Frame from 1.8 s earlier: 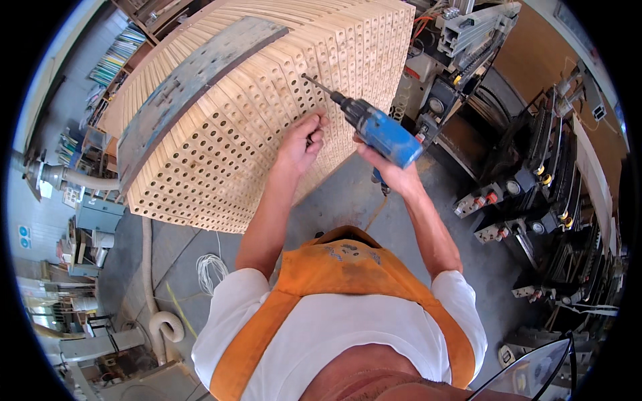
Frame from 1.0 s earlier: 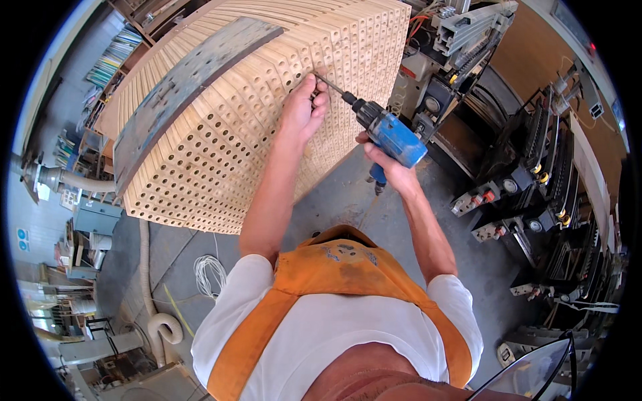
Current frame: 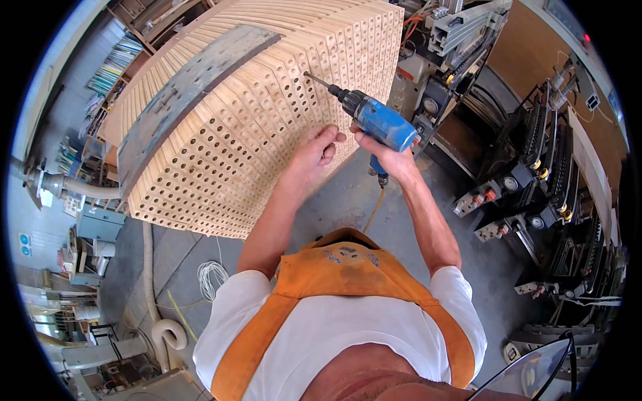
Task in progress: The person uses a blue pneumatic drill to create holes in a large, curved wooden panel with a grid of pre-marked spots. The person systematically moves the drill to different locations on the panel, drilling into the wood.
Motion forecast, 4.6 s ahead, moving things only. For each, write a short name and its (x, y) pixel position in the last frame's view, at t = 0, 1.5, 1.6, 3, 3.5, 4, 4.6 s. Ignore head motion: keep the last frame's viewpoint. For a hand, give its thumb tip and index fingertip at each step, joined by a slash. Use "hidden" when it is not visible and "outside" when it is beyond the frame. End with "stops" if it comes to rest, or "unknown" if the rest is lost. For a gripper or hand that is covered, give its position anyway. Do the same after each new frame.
blue pneumatic drill: (379, 120) (383, 112) (383, 112) (382, 120) (373, 118) (388, 135) (376, 132)
handful of small metal inserts: (324, 152) (343, 196) (342, 194) (306, 98) (322, 161) (289, 130) (291, 106)
left hand: (331, 129)/(339, 127) (348, 179)/(357, 185) (346, 176)/(356, 181) (296, 76)/(312, 76) (324, 142)/(336, 144) (290, 109)/(300, 103) (288, 85)/(303, 82)
right hand: (357, 137)/(357, 124) (360, 129)/(358, 117) (360, 128)/(358, 117) (355, 136)/(353, 123) (351, 136)/(351, 122) (364, 152)/(363, 137) (353, 150)/(351, 137)

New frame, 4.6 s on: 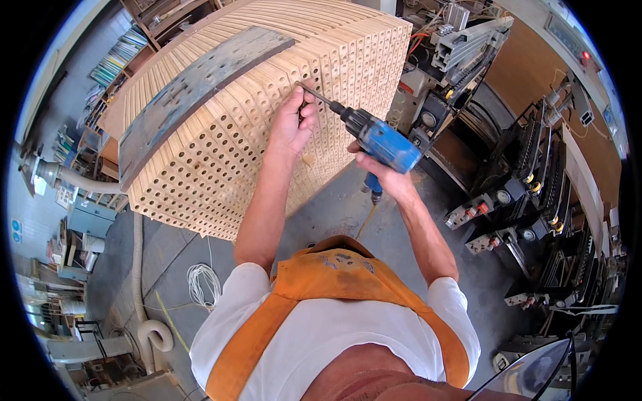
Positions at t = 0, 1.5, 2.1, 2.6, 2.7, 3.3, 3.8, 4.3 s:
blue pneumatic drill: (382, 141) (392, 150) (376, 132) (371, 131) (374, 131) (395, 123) (389, 121) (398, 143)
handful of small metal inserts: (301, 110) (303, 111) (332, 178) (338, 193) (338, 193) (325, 194) (326, 201) (308, 148)
left hand: (300, 89)/(314, 88) (304, 87)/(317, 86) (340, 163)/(346, 165) (342, 175)/(349, 183) (343, 176)/(351, 182) (333, 176)/(340, 177) (333, 187)/(340, 188) (314, 124)/(324, 124)
right hand: (359, 157)/(358, 144) (368, 164)/(367, 148) (354, 150)/(353, 133) (349, 147)/(351, 132) (350, 148)/(352, 132) (372, 135)/(369, 124) (364, 136)/(365, 125) (374, 156)/(376, 141)

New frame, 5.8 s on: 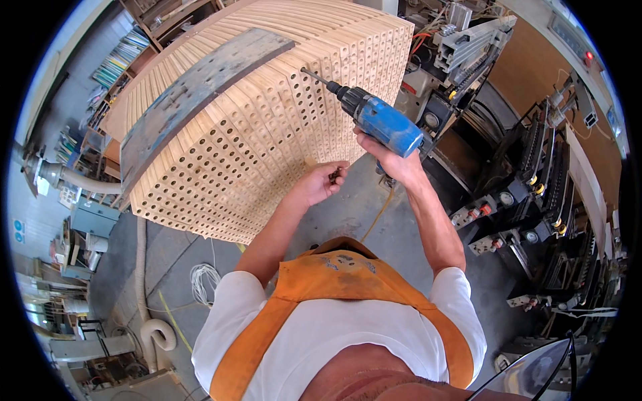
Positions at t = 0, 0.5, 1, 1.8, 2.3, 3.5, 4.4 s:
blue pneumatic drill: (382, 122) (399, 143) (402, 136) (391, 116) (396, 125) (365, 177) (359, 177)
handful of small metal inserts: (334, 176) (300, 112) (322, 95) (332, 174) (319, 163) (297, 148) hidden
left hand: (338, 165)/(348, 165) (298, 92)/(311, 94) (317, 72)/(331, 75) (334, 152)/(343, 163) (319, 143)/(329, 143) (296, 129)/(306, 127) (298, 160)/(305, 163)
right hand: (361, 139)/(361, 126) (374, 158)/(373, 143) (377, 149)/(376, 136) (367, 132)/(367, 121) (371, 141)/(372, 122) (343, 187)/(342, 179) (341, 191)/(344, 177)

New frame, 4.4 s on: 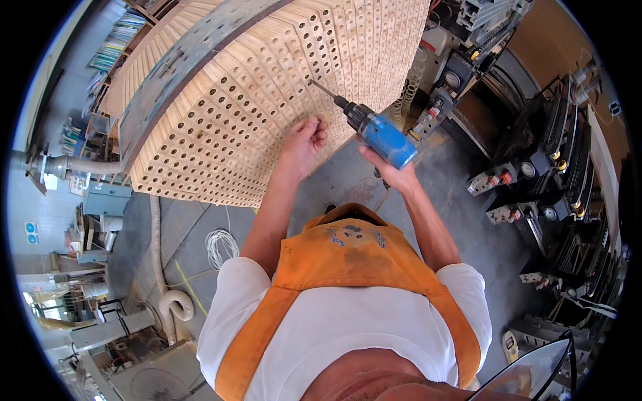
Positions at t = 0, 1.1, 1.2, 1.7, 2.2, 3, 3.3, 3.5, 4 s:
blue pneumatic drill: (381, 135) (367, 142) (367, 144) (368, 140) (392, 160) (359, 150) (362, 147) (367, 155) (376, 147)
left hand: (312, 117)/(321, 120) (324, 131)/(334, 136) (325, 136)/(336, 142) (302, 120)/(310, 116) (303, 111)/(312, 117) (345, 205)/(348, 212) (344, 219)/(343, 220) (349, 220)/(348, 219) (339, 229)/(342, 228)
right hand: (361, 150)/(364, 134) (349, 159)/(351, 142) (349, 158)/(351, 142) (348, 156)/(352, 142) (371, 174)/(368, 161) (339, 164)/(340, 151) (339, 160)/(340, 147) (343, 166)/(347, 147) (349, 154)/(349, 141)

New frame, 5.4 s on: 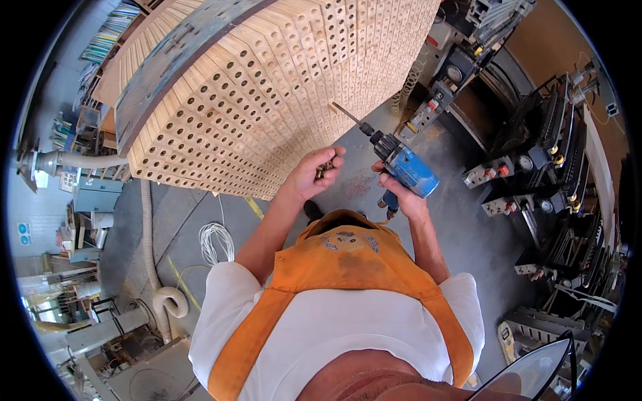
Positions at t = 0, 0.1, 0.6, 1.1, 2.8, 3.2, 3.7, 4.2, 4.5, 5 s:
blue pneumatic drill: (406, 166) (406, 168) (400, 168) (390, 167) (389, 162) (375, 170) (364, 153) (357, 153) (366, 161) (386, 164)
handful of small metal inserts: (323, 169) (320, 160) (302, 134) (311, 122) (298, 128) (298, 122) (300, 131) (303, 152) (287, 136) (294, 125)
left hand: (328, 151)/(340, 151) (324, 143)/(335, 143) (297, 108)/(312, 116) (307, 100)/(322, 108) (293, 103)/(305, 109) (292, 95)/(306, 101) (295, 110)/(308, 105) (302, 134)/(314, 130) (285, 115)/(295, 111) (291, 98)/(304, 103)
right hand: (382, 176)/(382, 161) (383, 179)/(383, 165) (378, 184)/(376, 169) (367, 180)/(367, 166) (365, 176)/(363, 159) (353, 179)/(353, 164) (339, 164)/(340, 150) (335, 163)/(339, 151) (344, 173)/(348, 159) (360, 175)/(359, 157)

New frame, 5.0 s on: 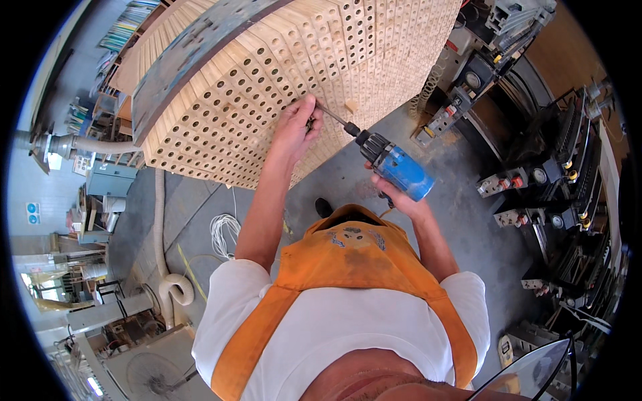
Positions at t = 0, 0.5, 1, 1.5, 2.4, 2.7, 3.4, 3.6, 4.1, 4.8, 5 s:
blue pneumatic drill: (399, 168) (381, 150) (371, 149) (391, 163) (397, 167) (393, 143) (385, 142) (380, 141) (399, 153) (399, 133) (388, 135)
handful of small metal inserts: (310, 123) (319, 143) (327, 159) (305, 124) (318, 117) (316, 105) (330, 154) (326, 149) (307, 114) (321, 98) (334, 124)
left hand: (308, 97)/(322, 102) (318, 122)/(329, 122) (329, 140)/(338, 145) (302, 101)/(314, 103) (316, 86)/(330, 91) (309, 78)/(326, 75) (332, 135)/(342, 134) (330, 130)/(338, 128) (307, 91)/(319, 92) (319, 74)/(333, 73) (335, 101)/(343, 105)
right hand: (372, 177)/(372, 159) (353, 160)/(354, 145) (350, 159)/(352, 143) (366, 173)/(369, 156) (373, 175)/(374, 159) (364, 154)/(364, 139) (360, 154)/(362, 140) (360, 152)/(362, 137) (374, 163)/(375, 147) (372, 142)/(370, 130) (367, 147)/(368, 133)

